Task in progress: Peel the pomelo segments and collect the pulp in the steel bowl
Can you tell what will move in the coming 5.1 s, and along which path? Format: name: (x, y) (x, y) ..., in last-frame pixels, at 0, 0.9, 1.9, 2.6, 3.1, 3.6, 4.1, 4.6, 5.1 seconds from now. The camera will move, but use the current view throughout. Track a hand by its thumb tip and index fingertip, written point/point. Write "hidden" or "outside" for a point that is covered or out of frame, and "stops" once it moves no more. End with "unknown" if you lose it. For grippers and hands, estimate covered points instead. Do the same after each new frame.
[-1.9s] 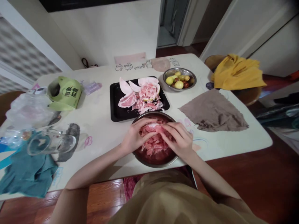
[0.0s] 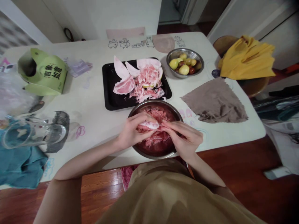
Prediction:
pink pomelo segment with white membrane: (149, 126) (148, 135) (149, 142) (151, 144) (150, 141) (150, 140) (145, 136) stops
left hand: (157, 131)/(157, 124) (154, 138)/(161, 128) (155, 141)/(163, 137) unknown
right hand: (164, 128)/(164, 122) (160, 137)/(158, 130) (164, 139)/(161, 131) (164, 139)/(159, 134) (163, 136)/(159, 128) (161, 135)/(158, 125) (164, 131)/(159, 126) (164, 128)/(161, 123) (162, 129)/(157, 123)

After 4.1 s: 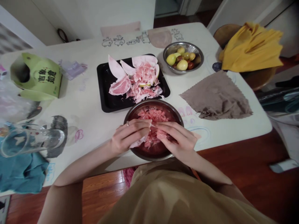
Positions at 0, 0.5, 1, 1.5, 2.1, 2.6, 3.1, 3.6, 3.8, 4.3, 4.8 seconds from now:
pink pomelo segment with white membrane: (141, 139) (142, 136) (142, 137) (142, 136) (139, 126) (140, 123) (143, 119) stops
left hand: (145, 138)/(153, 132) (149, 135)/(152, 129) (150, 136)/(151, 131) (151, 135)/(152, 132) (148, 126)/(148, 120) (149, 127)/(148, 119) (149, 124)/(148, 117) (147, 122)/(142, 116) stops
right hand: (161, 132)/(156, 128) (162, 129)/(158, 125) (160, 131)/(154, 125) (164, 122)/(163, 116) (162, 121)/(158, 116) (153, 123)/(154, 116) (161, 118)/(160, 119) (168, 115)/(165, 115) (166, 117)/(161, 113) (161, 118)/(160, 120) (162, 119)/(158, 115)

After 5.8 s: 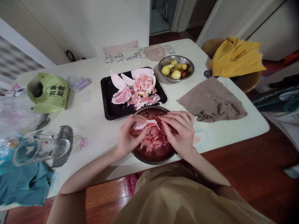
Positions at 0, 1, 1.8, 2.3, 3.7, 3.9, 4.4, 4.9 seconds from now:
pink pomelo segment with white membrane: (144, 125) (145, 124) (146, 127) (145, 126) (148, 123) (146, 126) (148, 126) (152, 127)
left hand: (148, 129)/(145, 124) (150, 131)/(149, 120) (152, 137)/(149, 122) (149, 135)/(146, 120) (147, 130)/(147, 120) (148, 129)/(147, 119) (147, 130)/(150, 121) (144, 131)/(153, 126)
right hand: (164, 122)/(158, 120) (160, 125)/(156, 120) (154, 132)/(151, 123) (154, 134)/(152, 124) (155, 128)/(150, 114) (153, 128)/(146, 115) (154, 130)/(149, 123) (158, 131)/(152, 124)

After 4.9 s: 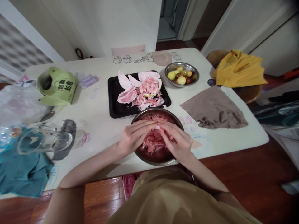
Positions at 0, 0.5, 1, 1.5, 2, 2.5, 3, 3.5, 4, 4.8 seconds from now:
pink pomelo segment with white membrane: (156, 128) (157, 128) (158, 133) (157, 135) (160, 133) (157, 133) (157, 133) (158, 131) (156, 129) (155, 129)
left hand: (149, 131)/(158, 126) (151, 129)/(154, 126) (150, 136)/(158, 132) (150, 138)/(158, 134) (150, 135)/(159, 129) (151, 135)/(158, 131) (151, 137)/(159, 132) (151, 134)/(156, 129) (153, 132)/(155, 129) (153, 133)/(157, 130)
right hand: (162, 132)/(157, 125) (156, 133)/(156, 121) (162, 135)/(158, 129) (161, 140)/(157, 134) (161, 136)/(159, 129) (159, 135)/(157, 130) (163, 136)/(159, 132) (165, 134)/(162, 127) (158, 133)/(158, 125) (159, 132)/(157, 129)

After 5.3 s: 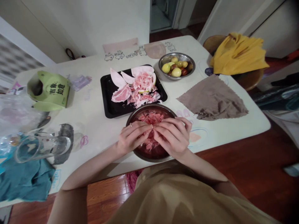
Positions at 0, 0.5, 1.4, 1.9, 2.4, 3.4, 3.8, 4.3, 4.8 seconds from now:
pink pomelo segment with white membrane: (151, 129) (145, 129) (151, 133) (149, 134) (149, 131) (149, 137) (146, 130) (145, 130) (146, 135)
left hand: (149, 133)/(154, 127) (147, 130)/(150, 125) (148, 137)/(152, 135) (143, 135)/(150, 133) (147, 131)/(151, 126) (145, 135)/(151, 137) (143, 129)/(144, 128) (145, 130)/(146, 128) (147, 136)/(150, 133)
right hand: (156, 129)/(154, 130) (163, 123)/(158, 120) (156, 135)/(150, 129) (155, 137)/(153, 130) (156, 135)/(156, 128) (155, 138)/(152, 131) (156, 136)/(156, 130) (154, 134)/(156, 124) (151, 135)/(151, 128)

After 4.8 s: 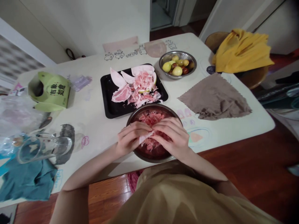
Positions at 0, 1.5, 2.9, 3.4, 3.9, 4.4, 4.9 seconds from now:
pink pomelo segment with white membrane: (147, 136) (150, 137) (144, 124) (145, 128) stops
left hand: (147, 137)/(150, 134) (147, 140)/(152, 142) (149, 126)/(149, 117) (148, 126)/(150, 124) (145, 126)/(146, 124) (145, 127)/(147, 125) (144, 123)/(143, 117)
right hand: (151, 135)/(151, 129) (157, 138)/(154, 138) (156, 130)/(155, 125) (153, 128)/(152, 127) (153, 128)/(152, 128) (155, 131)/(150, 129) (160, 126)/(156, 123)

